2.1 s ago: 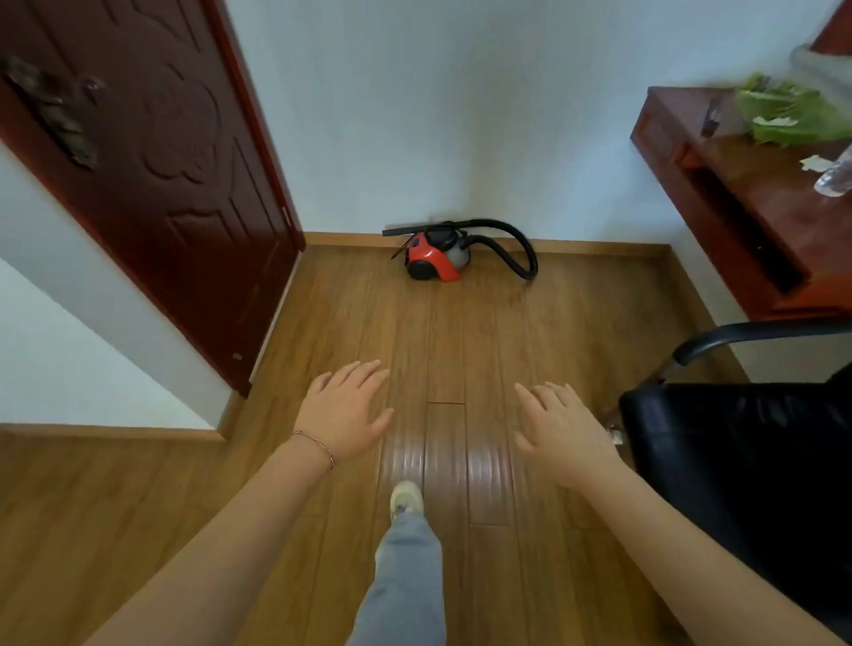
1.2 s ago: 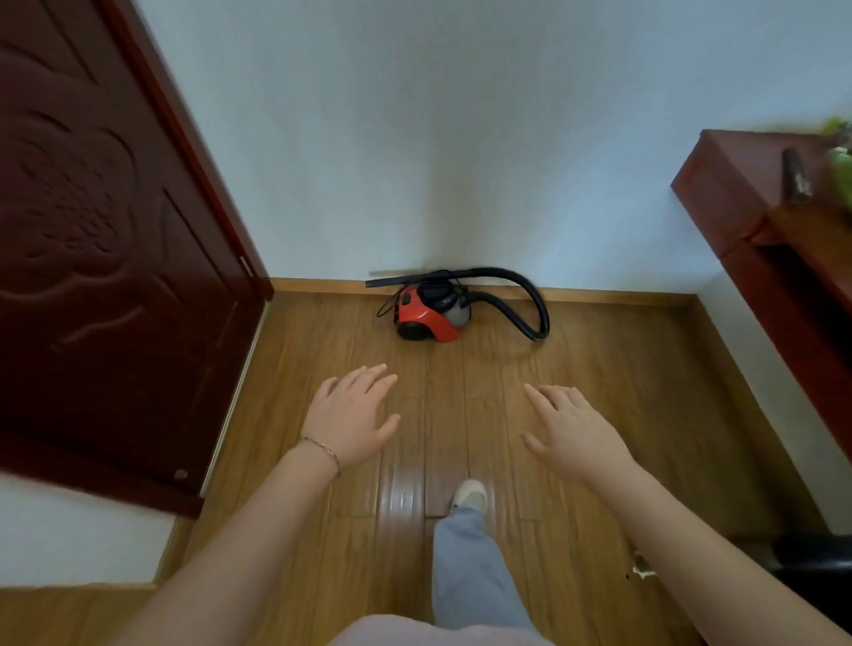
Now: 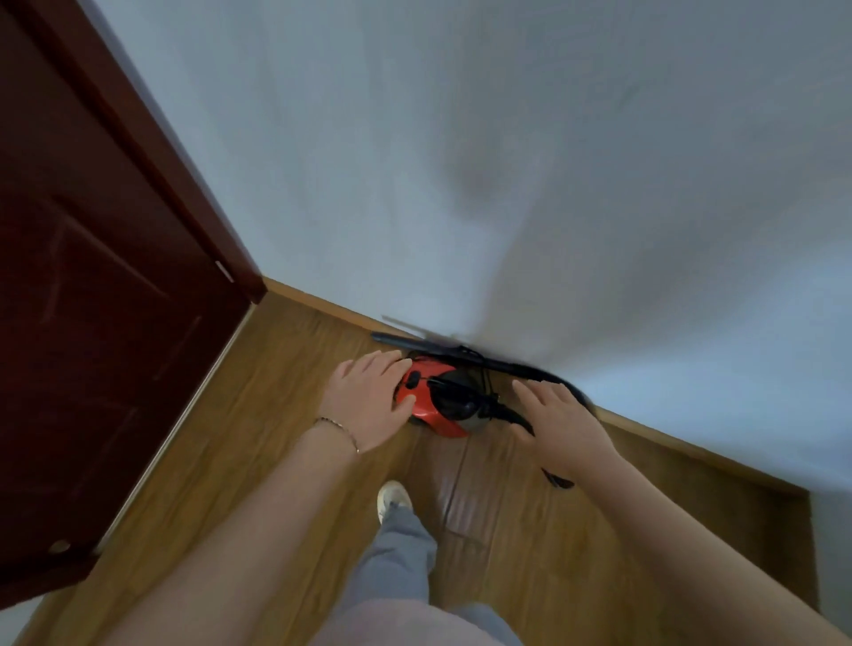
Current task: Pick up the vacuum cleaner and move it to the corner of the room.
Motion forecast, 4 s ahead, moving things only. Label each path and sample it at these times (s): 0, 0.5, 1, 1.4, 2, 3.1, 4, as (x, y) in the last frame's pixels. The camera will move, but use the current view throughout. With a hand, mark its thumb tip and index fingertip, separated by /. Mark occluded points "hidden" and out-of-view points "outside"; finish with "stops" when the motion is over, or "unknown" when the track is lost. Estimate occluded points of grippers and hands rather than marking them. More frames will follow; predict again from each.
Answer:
red canister vacuum cleaner: (441, 396) (441, 396) (441, 396) (434, 393) (431, 399) (274, 481) outside
black vacuum wand with hose: (437, 350) (437, 350) (437, 350) (419, 346) (406, 364) (119, 472) hidden
black power plug with cord: hidden hidden (488, 391) (488, 391) (485, 403) (422, 526) hidden
left hand: (415, 387)/(413, 350) (429, 358)/(421, 353) (453, 383)/(441, 392) (450, 383)/(452, 382) (442, 389)/(448, 387) (281, 498)/(310, 489) unknown
right hand: (508, 416)/(514, 371) (482, 363)/(482, 340) (466, 367)/(462, 350) (461, 362)/(457, 347) (458, 374)/(452, 362) (292, 435)/(262, 406) unknown

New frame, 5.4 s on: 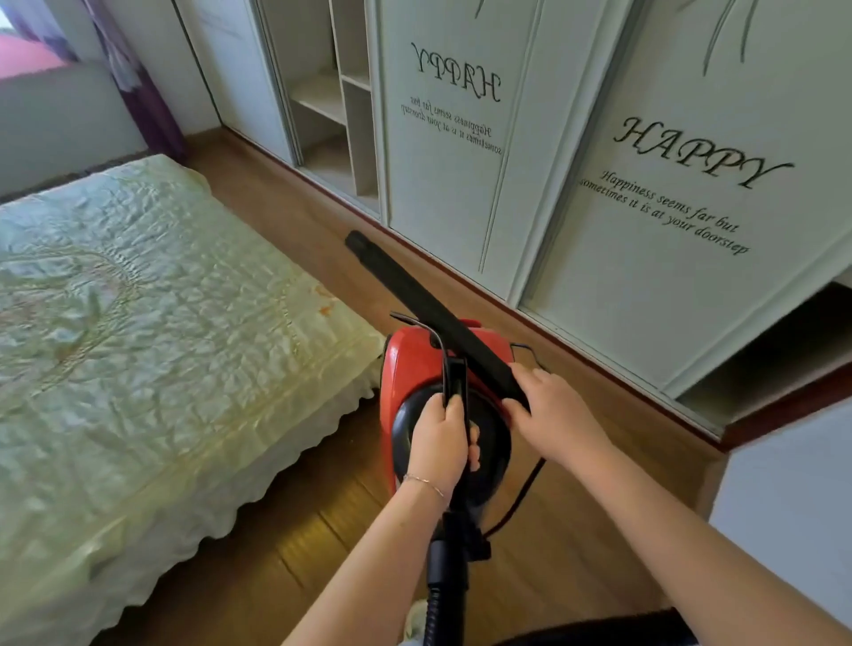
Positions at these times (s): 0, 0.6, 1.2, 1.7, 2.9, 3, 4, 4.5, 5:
red canister vacuum cleaner: (445, 406) (413, 218) (369, 123) (315, 81) (174, 12) (164, 6) (78, 3) outside outside
black vacuum wand with hose: (437, 317) (407, 169) (352, 99) (292, 55) (153, 2) outside outside outside outside
black power plug with cord: (477, 547) (433, 260) (392, 139) (338, 93) (201, 26) (191, 21) (118, 17) (43, 16) outside
left hand: (458, 397)/(472, 404) (422, 211)/(431, 216) (368, 117)/(379, 119) (315, 75)/(324, 74) (173, 9)/(180, 9) (163, 3)/(170, 3) (70, 1)/outside outside outside
right hand: (499, 393)/(502, 359) (445, 218)/(445, 204) (390, 123)/(388, 117) (330, 80)/(327, 76) (192, 21)/(189, 18) (182, 15)/(179, 13) (85, 7)/(77, 5) outside outside

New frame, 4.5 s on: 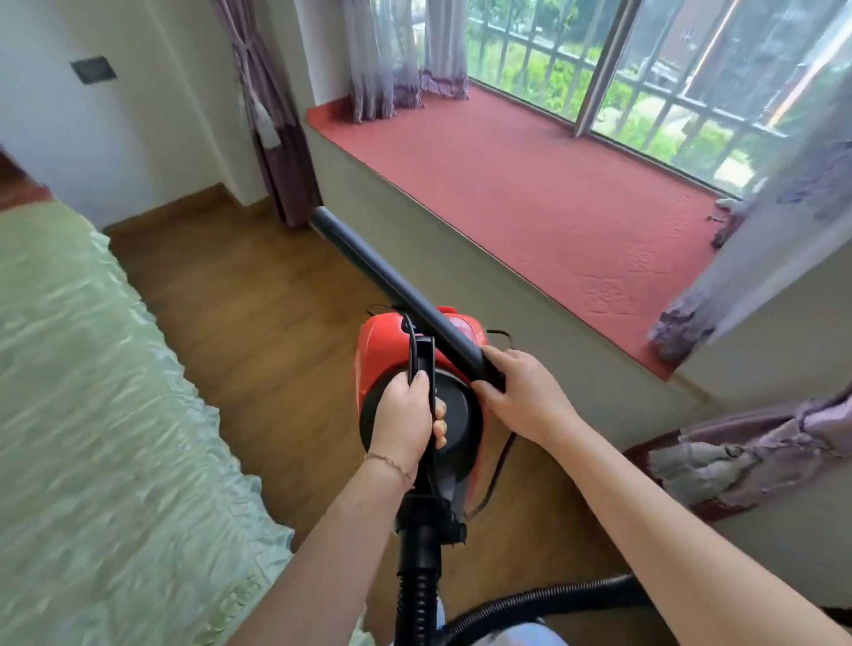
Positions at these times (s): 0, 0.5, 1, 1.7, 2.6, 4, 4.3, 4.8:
red canister vacuum cleaner: (421, 394) (348, 276) (264, 194) (149, 117) (100, 83) (176, 207) (175, 218) (175, 219)
black vacuum wand with hose: (406, 296) (312, 193) (210, 136) (102, 70) (69, 56) (145, 186) (145, 200) (151, 202)
black power plug with cord: (453, 531) (381, 334) (307, 219) (173, 126) (120, 85) (191, 216) (191, 226) (194, 224)
left hand: (423, 373)/(436, 390) (343, 245)/(353, 253) (254, 162)/(265, 166) (136, 86)/(143, 87) (86, 60)/(92, 61) (169, 196)/(174, 197) (168, 207)/(173, 208) (169, 208)/(173, 207)
right hand: (472, 375)/(472, 343) (371, 240)/(370, 233) (278, 163)/(273, 153) (164, 91)/(165, 88) (113, 63)/(108, 61) (185, 190)/(180, 186) (186, 201)/(181, 197) (186, 203)/(182, 198)

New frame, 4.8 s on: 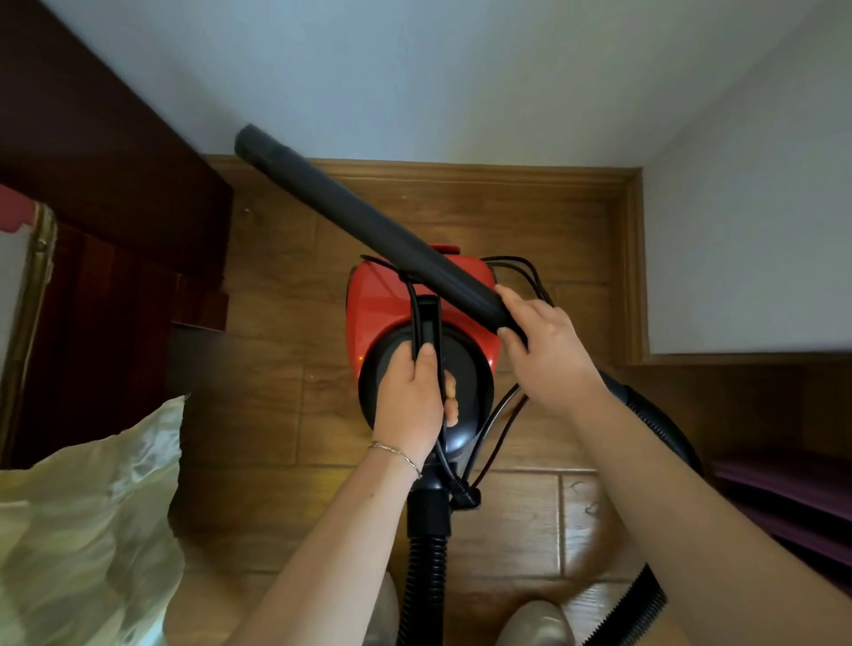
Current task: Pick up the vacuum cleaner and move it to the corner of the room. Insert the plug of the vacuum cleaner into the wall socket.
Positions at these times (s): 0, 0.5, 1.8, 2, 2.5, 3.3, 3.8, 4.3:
black vacuum wand with hose: (387, 237) (402, 244) (526, 246) (526, 246) (526, 246) (474, 241) (480, 273) (542, 340)
left hand: (427, 344)/(445, 364) (428, 367)/(402, 330) outside outside/(412, 572) (596, 443)/(587, 387) (546, 322)/(541, 321) (497, 290)/(494, 249) (419, 274)/(405, 233)
right hand: (501, 324)/(499, 276) (512, 358)/(522, 303) outside outside/(758, 558) (660, 454)/(650, 355) (562, 343)/(571, 296) (609, 399)/(612, 359) (672, 494)/(678, 446)

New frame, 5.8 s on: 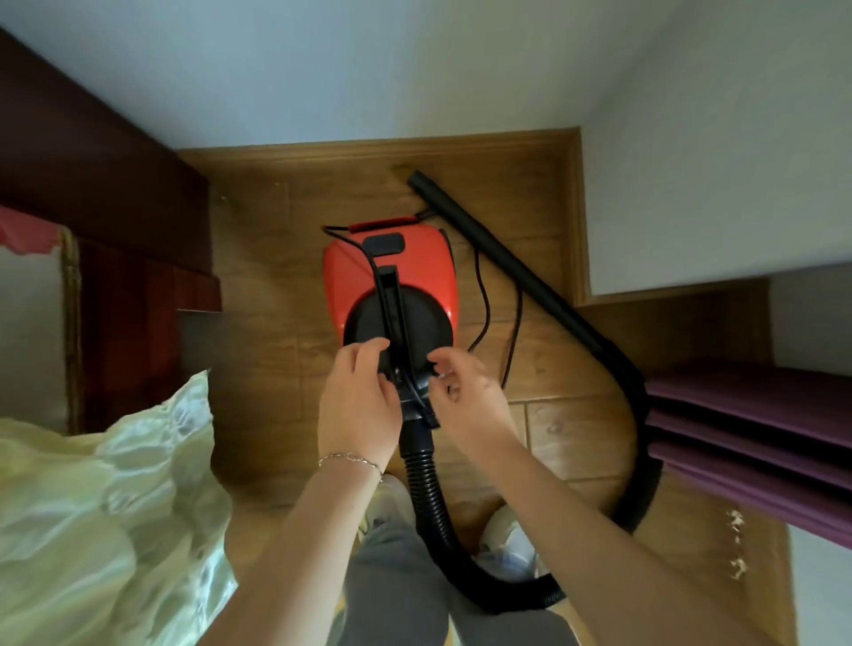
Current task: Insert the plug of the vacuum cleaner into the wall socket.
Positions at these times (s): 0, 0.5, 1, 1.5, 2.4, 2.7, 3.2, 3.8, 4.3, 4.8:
black power plug with cord: (429, 416) (423, 389) (506, 297) (435, 244) outside hidden hidden hidden hidden hidden
left hand: (376, 372)/(385, 335) (401, 396)/(417, 344) (463, 288)/(466, 263) (384, 217)/(400, 204) outside unknown
right hand: (435, 378)/(427, 351) (431, 389)/(416, 379) (519, 296)/(486, 278) (434, 230)/(413, 209) outside unknown

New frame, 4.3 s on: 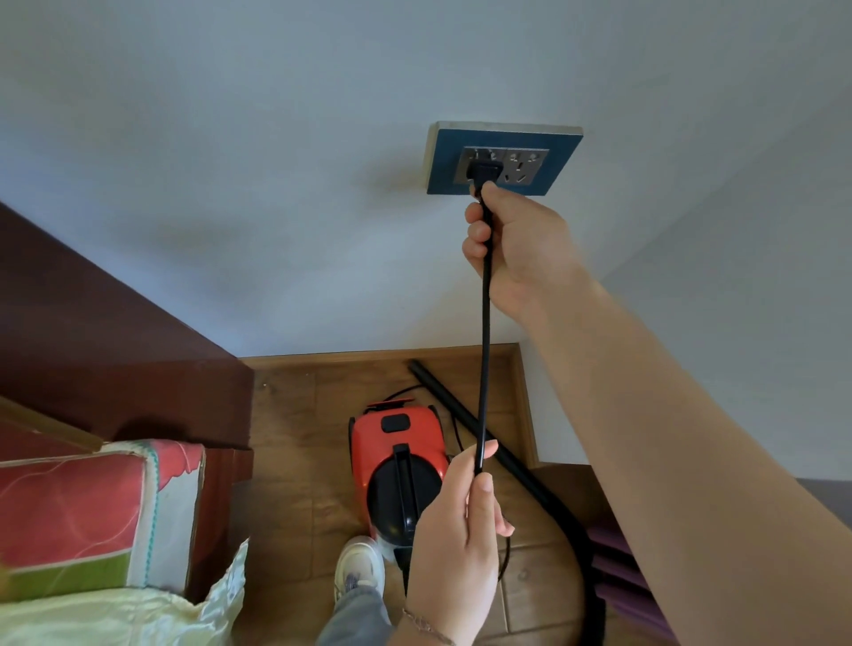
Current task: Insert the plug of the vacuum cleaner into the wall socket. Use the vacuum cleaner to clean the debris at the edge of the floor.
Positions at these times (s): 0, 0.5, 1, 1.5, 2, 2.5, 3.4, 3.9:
left hand: (489, 474)/(505, 443) (494, 478)/(519, 464) (495, 488)/(502, 441) (506, 474)/(497, 413) (486, 460)/(484, 407) (464, 464)/(461, 404) (471, 507)/(467, 479) (453, 479)/(456, 468)
right hand: (479, 189)/(468, 192) (475, 174)/(459, 189) (477, 167)/(465, 182) (480, 163)/(465, 173) (477, 157)/(462, 167) (488, 259)/(468, 269) (501, 491)/(496, 483) (490, 453)/(499, 435)

